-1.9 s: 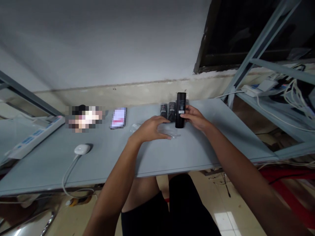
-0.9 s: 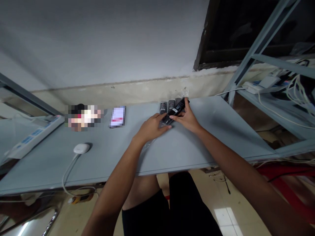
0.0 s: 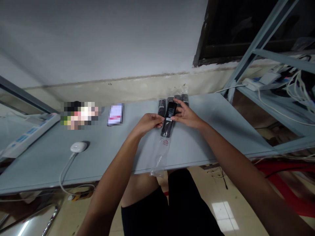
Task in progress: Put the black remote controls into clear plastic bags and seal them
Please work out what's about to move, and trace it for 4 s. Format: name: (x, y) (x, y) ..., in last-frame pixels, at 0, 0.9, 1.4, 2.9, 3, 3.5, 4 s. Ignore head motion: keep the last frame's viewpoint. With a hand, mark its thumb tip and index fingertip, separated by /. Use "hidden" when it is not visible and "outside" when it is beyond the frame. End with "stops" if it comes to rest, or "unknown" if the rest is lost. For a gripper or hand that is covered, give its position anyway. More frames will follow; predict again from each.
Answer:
black remote control: (169, 119) (164, 142) (163, 144) (167, 140) (166, 140) (168, 138) (172, 136)
clear plastic bag: (161, 148) (165, 139) (164, 140) (167, 137) (167, 137) (168, 136) (171, 134)
left hand: (165, 120)/(164, 121) (163, 113)/(161, 115) (168, 118)/(165, 113) (164, 117)/(167, 118) (167, 116)/(166, 118) (170, 124)/(167, 117) (171, 122)/(168, 120)
right hand: (171, 119)/(171, 100) (168, 121)/(166, 118) (169, 115)/(169, 110) (172, 118)/(171, 117) (172, 116)/(170, 118) (169, 123)/(170, 119) (169, 122)/(172, 117)

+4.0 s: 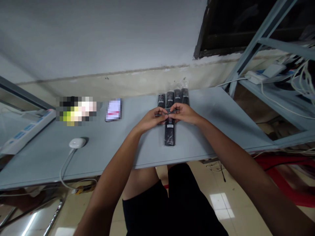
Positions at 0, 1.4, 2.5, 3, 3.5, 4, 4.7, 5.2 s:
black remote control: (185, 96) (185, 96) (181, 95) (160, 104) (149, 97) (155, 104) (159, 109) (162, 110)
clear plastic bag: (185, 94) (185, 94) (181, 92) (164, 101) (154, 97) (157, 104) (158, 107) (155, 108)
left hand: (170, 117)/(168, 115) (168, 121)/(170, 114) (167, 120)/(168, 114) (165, 105)/(168, 109) (145, 96)/(142, 92) (144, 94)/(147, 92) (146, 94)/(141, 89) (130, 91)/(132, 90)
right hand: (168, 117)/(171, 112) (193, 92)/(192, 92) (183, 106)/(177, 106) (166, 117)/(159, 116) (178, 104)/(177, 102) (174, 110)/(172, 111) (176, 109)/(172, 112) (176, 114)/(172, 111)

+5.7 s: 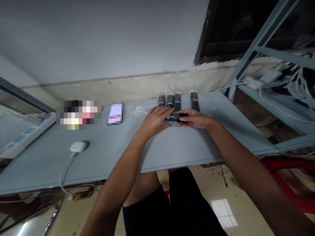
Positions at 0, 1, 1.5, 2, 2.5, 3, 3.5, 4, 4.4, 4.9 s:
black remote control: (173, 117) (185, 105) (179, 99) (175, 111) (174, 113) (171, 113) (164, 110) stops
clear plastic bag: (148, 115) (165, 123) (167, 126) (169, 129) stops
black battery cover: hidden hidden hidden hidden hidden (177, 111) (180, 104) (181, 105) (179, 108) (178, 109)
left hand: (171, 125)/(174, 111) (170, 127)/(172, 117) (175, 129)/(176, 118) (171, 118)/(174, 109) (170, 119)/(174, 111) (166, 118)/(168, 110) (156, 115)/(159, 106) (156, 115)/(159, 106) (157, 115)/(161, 107) (157, 117)/(161, 108)
right hand: (179, 120)/(173, 114) (180, 111)/(182, 102) (179, 108)/(180, 108) (176, 113)/(177, 108) (175, 114)/(174, 109) (176, 114)/(177, 109) (181, 111)/(180, 107) (181, 112)/(183, 98) (179, 115)/(180, 101) (179, 116)/(179, 102)

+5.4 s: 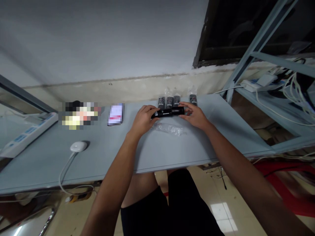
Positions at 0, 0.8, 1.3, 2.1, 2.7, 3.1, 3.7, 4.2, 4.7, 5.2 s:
black remote control: (165, 112) (166, 112) (165, 113) (171, 117) (174, 119) (178, 103) (185, 107) (181, 110) stops
clear plastic bag: (167, 130) (167, 130) (167, 130) (167, 130) (167, 130) (167, 130) (162, 124) (166, 124) (166, 126) (159, 136)
left hand: (158, 118)/(161, 109) (158, 117)/(161, 109) (159, 118)/(162, 109) (166, 121)/(171, 113) (172, 124)/(177, 117) (178, 132)/(180, 115) (169, 128)/(171, 116) (173, 128)/(174, 111) (175, 127)/(174, 110) (169, 115)/(171, 111)
right hand: (179, 116)/(179, 103) (179, 116)/(178, 103) (185, 104)/(181, 108) (179, 108)/(176, 114) (177, 114)/(182, 118) (183, 107)/(181, 102) (182, 111)/(192, 92) (176, 112)/(184, 98) (174, 115)/(183, 97) (176, 114)/(186, 94)

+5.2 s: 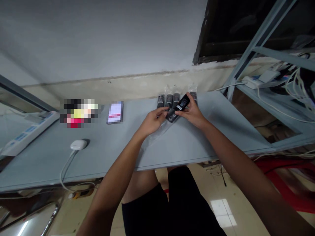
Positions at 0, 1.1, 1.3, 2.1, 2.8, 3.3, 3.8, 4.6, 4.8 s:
black remote control: (179, 109) (171, 132) (167, 144) (167, 142) (168, 140) (172, 138) (173, 135) (175, 132) (180, 116)
clear plastic bag: (157, 134) (169, 140) (166, 143) (167, 137) (169, 136) (171, 133) (173, 133) (174, 130) (180, 114)
left hand: (168, 113)/(170, 109) (169, 117)/(167, 111) (170, 116)/(167, 112) (167, 113)/(166, 110) (172, 115)/(167, 118) (169, 111)/(167, 115) (167, 116)/(168, 115) (174, 123)/(167, 115) (172, 117)/(167, 113)
right hand: (175, 112)/(186, 92) (174, 114)/(174, 114) (171, 121)/(172, 125) (173, 116)/(175, 115) (175, 111)/(175, 107) (172, 116)/(170, 117) (174, 117)/(172, 115) (173, 119)/(176, 115) (180, 108)/(184, 104)

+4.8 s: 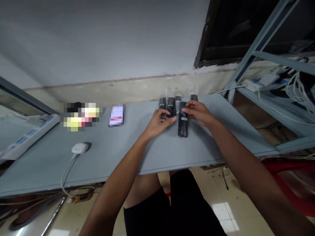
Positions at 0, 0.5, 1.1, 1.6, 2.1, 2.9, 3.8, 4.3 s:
black remote control: (183, 119) (187, 106) (197, 106) stops
clear plastic bag: (183, 117) (186, 104) (197, 104) stops
black remote control: (178, 102) (178, 102) (178, 102) (177, 105) (180, 104) (175, 103) (166, 111) (171, 114)
clear plastic bag: (178, 100) (178, 100) (178, 100) (177, 102) (179, 102) (180, 102) (165, 110) (166, 111)
left hand: (175, 119)/(169, 115) (170, 118)/(170, 118) (171, 119)/(171, 120) (170, 120)/(172, 121) (170, 120)/(171, 121) (158, 105)/(153, 101) (137, 98)/(137, 96) (136, 97)/(136, 97)
right hand: (182, 110)/(186, 107) (185, 100)/(187, 96) (179, 101)/(181, 101) (177, 110)/(182, 102) (179, 110)/(183, 107) (176, 104)/(177, 107) (176, 110)/(174, 112) (175, 114)/(174, 117)

